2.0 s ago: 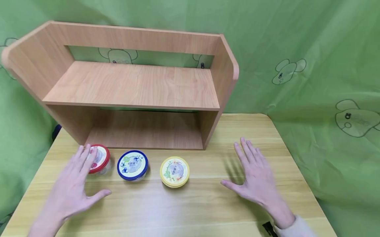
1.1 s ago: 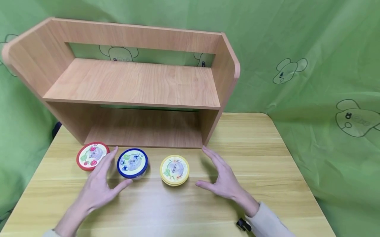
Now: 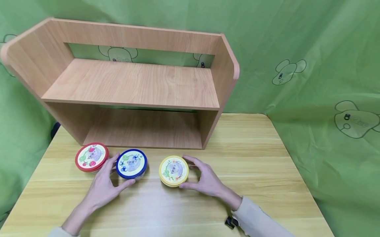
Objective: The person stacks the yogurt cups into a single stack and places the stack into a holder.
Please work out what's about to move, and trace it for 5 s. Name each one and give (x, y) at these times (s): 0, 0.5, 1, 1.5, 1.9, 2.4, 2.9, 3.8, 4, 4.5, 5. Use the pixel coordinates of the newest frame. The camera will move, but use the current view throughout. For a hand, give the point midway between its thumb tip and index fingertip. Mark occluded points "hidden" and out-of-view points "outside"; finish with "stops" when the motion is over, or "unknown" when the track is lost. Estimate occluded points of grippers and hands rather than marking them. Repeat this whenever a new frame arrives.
yogurt cup with blue lid: (132, 165) (132, 165) (132, 165) (133, 165) (134, 164) (134, 161) (143, 159) (161, 163) (165, 163) (170, 163) (173, 163)
yogurt cup with yellow lid: (173, 171) (173, 171) (173, 171) (173, 171) (174, 171) (173, 171) (173, 171) (177, 173) (178, 178) (175, 182) (174, 184)
left hand: (137, 165) (138, 165) (138, 165) (139, 165) (140, 164) (141, 161) (149, 159) (166, 162) (170, 162) (175, 161) (178, 161)

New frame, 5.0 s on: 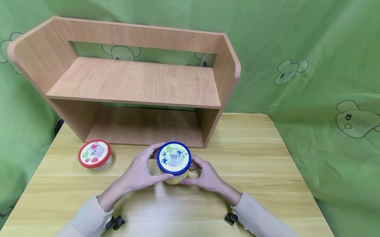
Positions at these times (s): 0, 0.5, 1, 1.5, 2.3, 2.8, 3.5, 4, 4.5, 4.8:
left hand: (179, 159) (179, 159) (177, 159) (164, 160) (130, 152) (108, 148) (95, 150) (95, 154) (100, 155) (100, 155)

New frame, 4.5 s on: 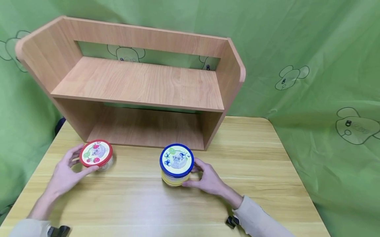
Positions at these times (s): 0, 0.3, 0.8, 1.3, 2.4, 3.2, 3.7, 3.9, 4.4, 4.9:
yogurt cup with red lid: (97, 155) (97, 155) (97, 155) (98, 153) (115, 150) (131, 149) (138, 146) (143, 145) (158, 144) (171, 147)
left hand: (101, 155) (101, 155) (102, 155) (102, 154) (119, 149) (133, 147) (140, 145) (145, 144) (160, 144) (174, 147)

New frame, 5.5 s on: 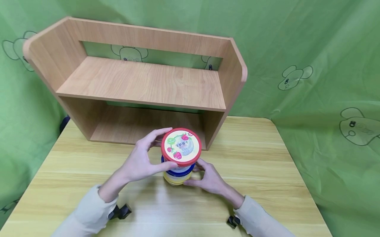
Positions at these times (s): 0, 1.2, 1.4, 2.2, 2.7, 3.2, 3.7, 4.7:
left hand: (184, 147) (184, 146) (182, 148) (170, 158) (169, 164) (174, 169) (178, 171) (182, 170)

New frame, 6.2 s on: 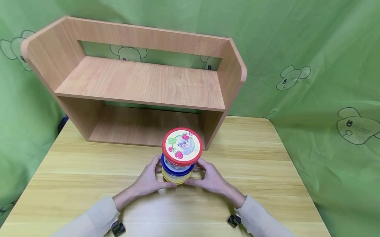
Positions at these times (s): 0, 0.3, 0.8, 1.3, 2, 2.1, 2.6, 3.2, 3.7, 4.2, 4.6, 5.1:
yogurt cup with blue lid: (178, 172) (178, 172) (178, 172) (178, 172) (178, 172) (178, 172) (178, 172) (178, 172) (178, 172) (178, 172) (175, 169) (170, 162)
yogurt cup with red lid: (182, 149) (182, 149) (182, 149) (182, 149) (182, 149) (182, 149) (182, 149) (182, 149) (182, 149) (182, 149) (178, 147) (172, 139)
yogurt cup with yellow lid: (176, 182) (176, 182) (176, 182) (176, 182) (176, 182) (176, 182) (176, 182) (176, 181) (176, 182) (176, 182) (175, 180) (170, 175)
right hand: (195, 169) (202, 166) (224, 147) (242, 123) (258, 90) (260, 86) (256, 76) (249, 77) stops

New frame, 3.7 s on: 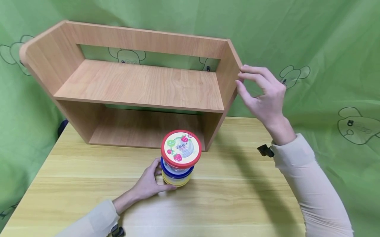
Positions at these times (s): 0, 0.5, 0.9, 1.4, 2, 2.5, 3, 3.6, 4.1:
yogurt cup with blue lid: (177, 173) (177, 173) (175, 171) (170, 164) (164, 156) (163, 148) (163, 137) (160, 129) (158, 125)
yogurt cup with red lid: (180, 151) (180, 151) (177, 149) (171, 141) (166, 132) (164, 120) (165, 106) (162, 90) (158, 83)
yogurt cup with yellow lid: (176, 184) (176, 184) (175, 182) (170, 177) (164, 171) (163, 166) (163, 157) (161, 148) (161, 146)
left hand: (182, 172) (182, 171) (181, 170) (176, 164) (170, 160) (168, 153) (168, 145) (165, 137) (165, 135)
right hand: (247, 78) (247, 78) (247, 78) (247, 78) (247, 78) (247, 78) (247, 78) (249, 89) (242, 104)

